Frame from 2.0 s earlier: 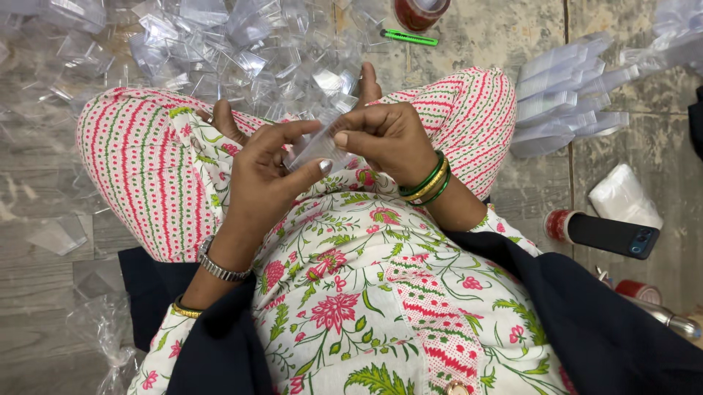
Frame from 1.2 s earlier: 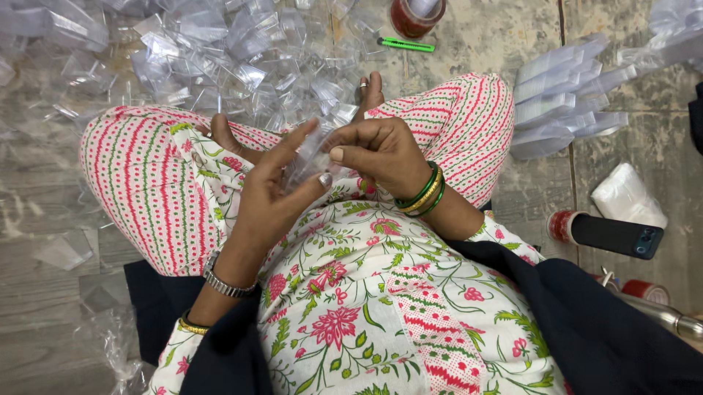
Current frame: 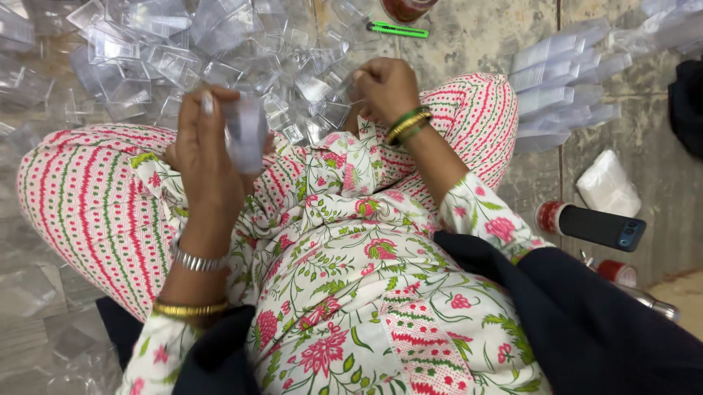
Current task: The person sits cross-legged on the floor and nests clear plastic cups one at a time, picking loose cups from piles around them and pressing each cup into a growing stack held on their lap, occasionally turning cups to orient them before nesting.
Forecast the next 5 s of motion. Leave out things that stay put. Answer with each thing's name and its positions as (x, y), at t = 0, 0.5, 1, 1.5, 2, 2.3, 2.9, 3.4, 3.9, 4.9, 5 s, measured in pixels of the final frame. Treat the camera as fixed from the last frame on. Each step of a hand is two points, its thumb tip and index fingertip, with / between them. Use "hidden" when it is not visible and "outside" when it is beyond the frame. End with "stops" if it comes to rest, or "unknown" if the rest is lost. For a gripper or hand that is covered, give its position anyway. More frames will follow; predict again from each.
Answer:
stack of nested clear plastic cups: (245, 134) (248, 133) (242, 134) (249, 131) (281, 145) (267, 129) (221, 115) (220, 116) (219, 114) (256, 127) (272, 139)
clear plastic cup: hidden hidden (310, 81) (311, 82) (313, 108) hidden hidden hidden hidden hidden hidden
clear plastic cup: hidden hidden hidden hidden hidden hidden hidden (293, 103) (306, 119) (291, 82) (288, 85)
clear plastic cup: hidden hidden hidden hidden hidden hidden hidden hidden hidden (329, 92) (343, 87)
left hand: (210, 109)/(228, 106) (210, 94)/(241, 100) (194, 91)/(243, 86) (219, 86)/(249, 77) (288, 132)/(275, 91) (265, 105)/(263, 86) (173, 94)/(191, 77) (170, 95)/(187, 80) (167, 94)/(187, 78) (237, 92)/(240, 90) (267, 104)/(265, 93)
right hand: (359, 73)/(354, 81) (343, 79)/(329, 43) (329, 93)/(309, 58) (314, 68)/(314, 59) (313, 85)/(312, 82) (321, 71)/(315, 51) (263, 61)/(267, 37) (306, 87)/(301, 82) (307, 103)/(302, 101) (329, 92)/(304, 67) (336, 90)/(316, 72)

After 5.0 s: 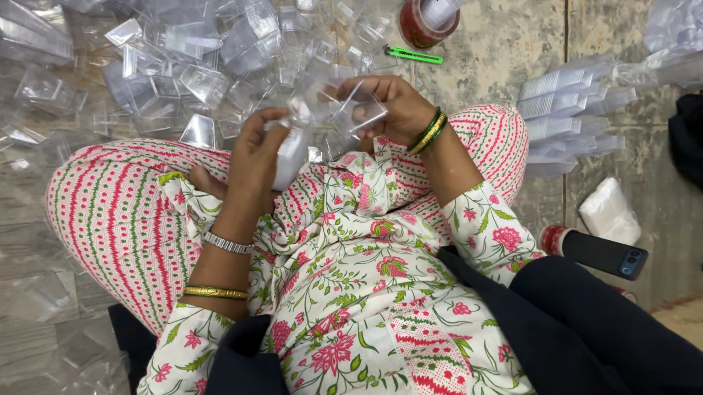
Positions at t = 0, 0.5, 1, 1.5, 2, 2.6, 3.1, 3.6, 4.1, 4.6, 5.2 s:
stack of nested clear plastic cups: (288, 156) (286, 153) (300, 156) (284, 145) (279, 142) (278, 145) (276, 143) (276, 142) (271, 135) stops
clear plastic cup: (360, 110) (363, 97) (320, 116) hidden hidden hidden hidden hidden hidden hidden hidden
clear plastic cup: hidden hidden hidden hidden (352, 100) (348, 81) outside outside hidden hidden hidden
clear plastic cup: hidden hidden hidden hidden hidden hidden hidden hidden hidden (339, 91) (368, 92)
left hand: (286, 123)/(284, 111) (286, 124)/(287, 113) (304, 134)/(303, 119) (290, 128)/(279, 101) (273, 116)/(268, 95) (271, 119)/(263, 95) (266, 117)/(262, 97) (264, 118)/(260, 97) (247, 108)/(245, 88) (240, 104)/(237, 87) (242, 111)/(241, 95)
right hand: (354, 113)/(334, 94) (366, 109)/(339, 82) (321, 111)/(300, 83) (379, 106)/(389, 110) (351, 120)/(366, 100) (345, 130)/(351, 106) outside (349, 134)/(351, 116) (364, 96)/(363, 88) (348, 87)/(337, 79) (366, 82)/(357, 70)

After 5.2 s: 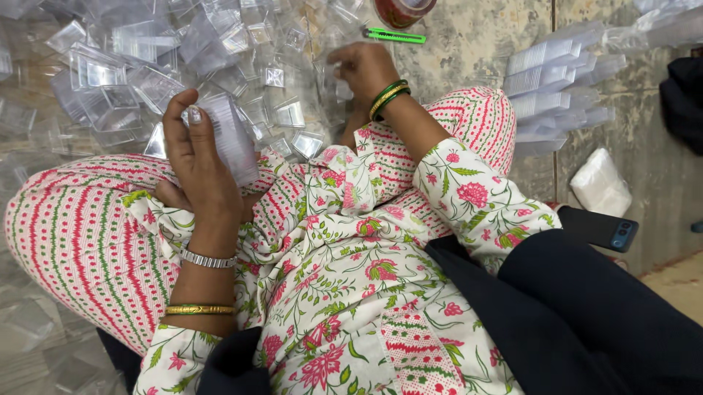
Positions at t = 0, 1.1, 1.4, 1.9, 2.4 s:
stack of nested clear plastic cups: (228, 138) (238, 142) (261, 152) (256, 143) (245, 144)
left hand: (196, 115)/(195, 96) (212, 110)/(208, 91) (253, 119)/(247, 99) (248, 117)/(227, 84) (222, 114)/(218, 89)
right hand: (335, 69)/(324, 56) (288, 69)/(282, 52) (316, 76)/(308, 60) (336, 56)/(327, 30) (312, 90)/(308, 73)

